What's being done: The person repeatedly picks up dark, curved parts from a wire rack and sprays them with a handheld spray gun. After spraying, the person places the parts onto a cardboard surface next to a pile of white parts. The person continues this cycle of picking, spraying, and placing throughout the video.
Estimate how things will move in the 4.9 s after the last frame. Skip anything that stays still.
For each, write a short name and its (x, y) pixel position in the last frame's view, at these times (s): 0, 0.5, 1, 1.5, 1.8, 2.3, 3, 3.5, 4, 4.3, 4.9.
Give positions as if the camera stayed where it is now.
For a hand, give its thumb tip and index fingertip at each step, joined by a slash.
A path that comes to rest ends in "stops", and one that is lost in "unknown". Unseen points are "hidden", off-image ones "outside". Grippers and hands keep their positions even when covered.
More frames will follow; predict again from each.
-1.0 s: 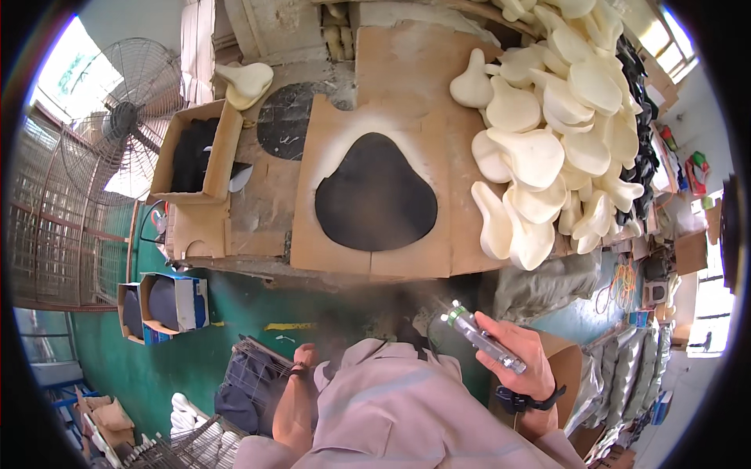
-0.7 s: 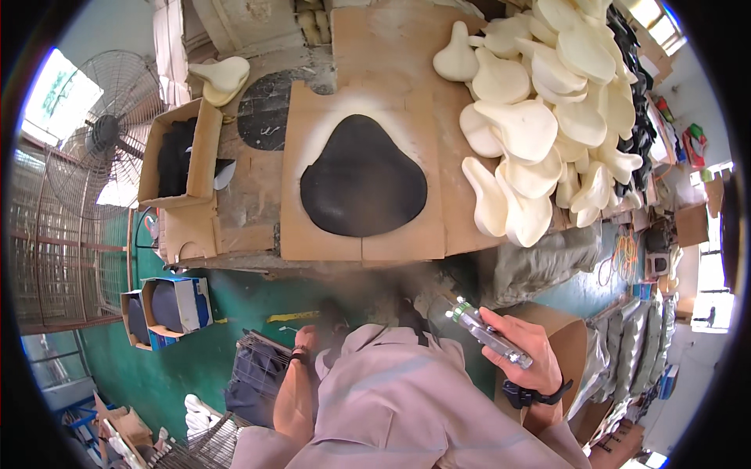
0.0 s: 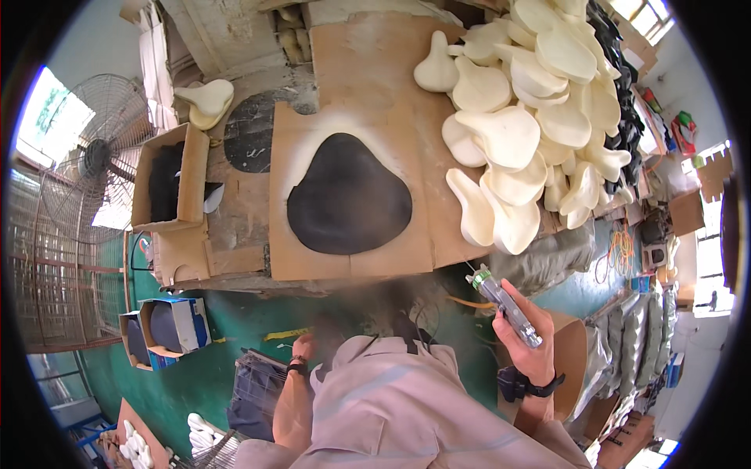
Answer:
metal spray gun: (505, 305) (475, 295) (478, 258) (485, 294) (481, 335) (478, 327) (480, 329) (476, 345) (514, 338) (503, 328) (393, 234)
black saddle cover: (349, 198) (349, 198) (349, 198) (349, 198) (349, 198) (349, 198) (349, 198) (349, 198) (349, 198) (346, 199) (363, 166)
left hand: (313, 341)/(312, 336) (319, 347)/(319, 346) (326, 363)/(325, 357) (315, 349)/(312, 344) (312, 344)/(310, 338) (312, 347)/(310, 343) (315, 343)/(313, 339) (303, 321)/(304, 316) (308, 241)/(300, 240) (304, 230)/(299, 229) (313, 148)/(312, 146)
right hand: (497, 322)/(504, 285) (475, 316)/(471, 288) (479, 285)/(477, 264) (486, 311)/(488, 274) (486, 351)/(484, 312) (481, 342)/(480, 303) (482, 342)/(481, 303) (477, 357)/(478, 321) (509, 354)/(516, 319) (497, 344)/(506, 308) (397, 247)/(395, 225)

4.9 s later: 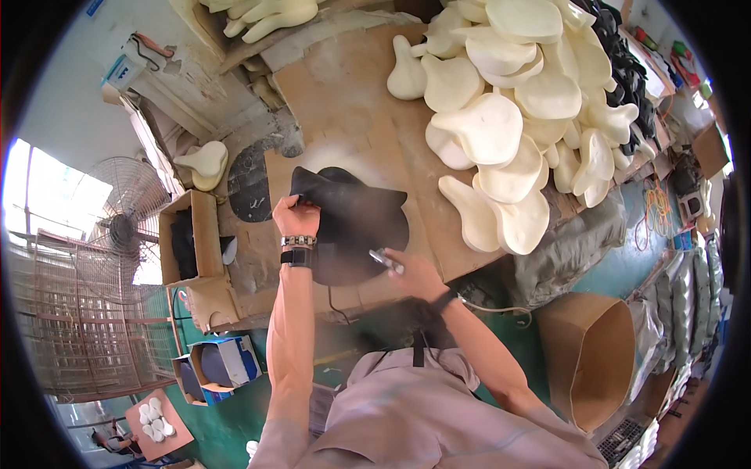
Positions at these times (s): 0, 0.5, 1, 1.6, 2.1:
metal spray gun: (387, 261) (374, 240) (382, 232) (397, 219) (377, 335)
black saddle cover: (346, 202) (295, 156) (221, 184) (284, 406) (288, 423)
left hand: (294, 197)/(293, 195) (254, 155)/(253, 155) (186, 233)/(186, 231) (292, 421)/(283, 413) (290, 430)/(287, 425)
right hand: (393, 274)/(388, 252) (384, 247)/(375, 236) (384, 244)/(380, 238) (399, 234)/(405, 231) (381, 340)/(370, 330)

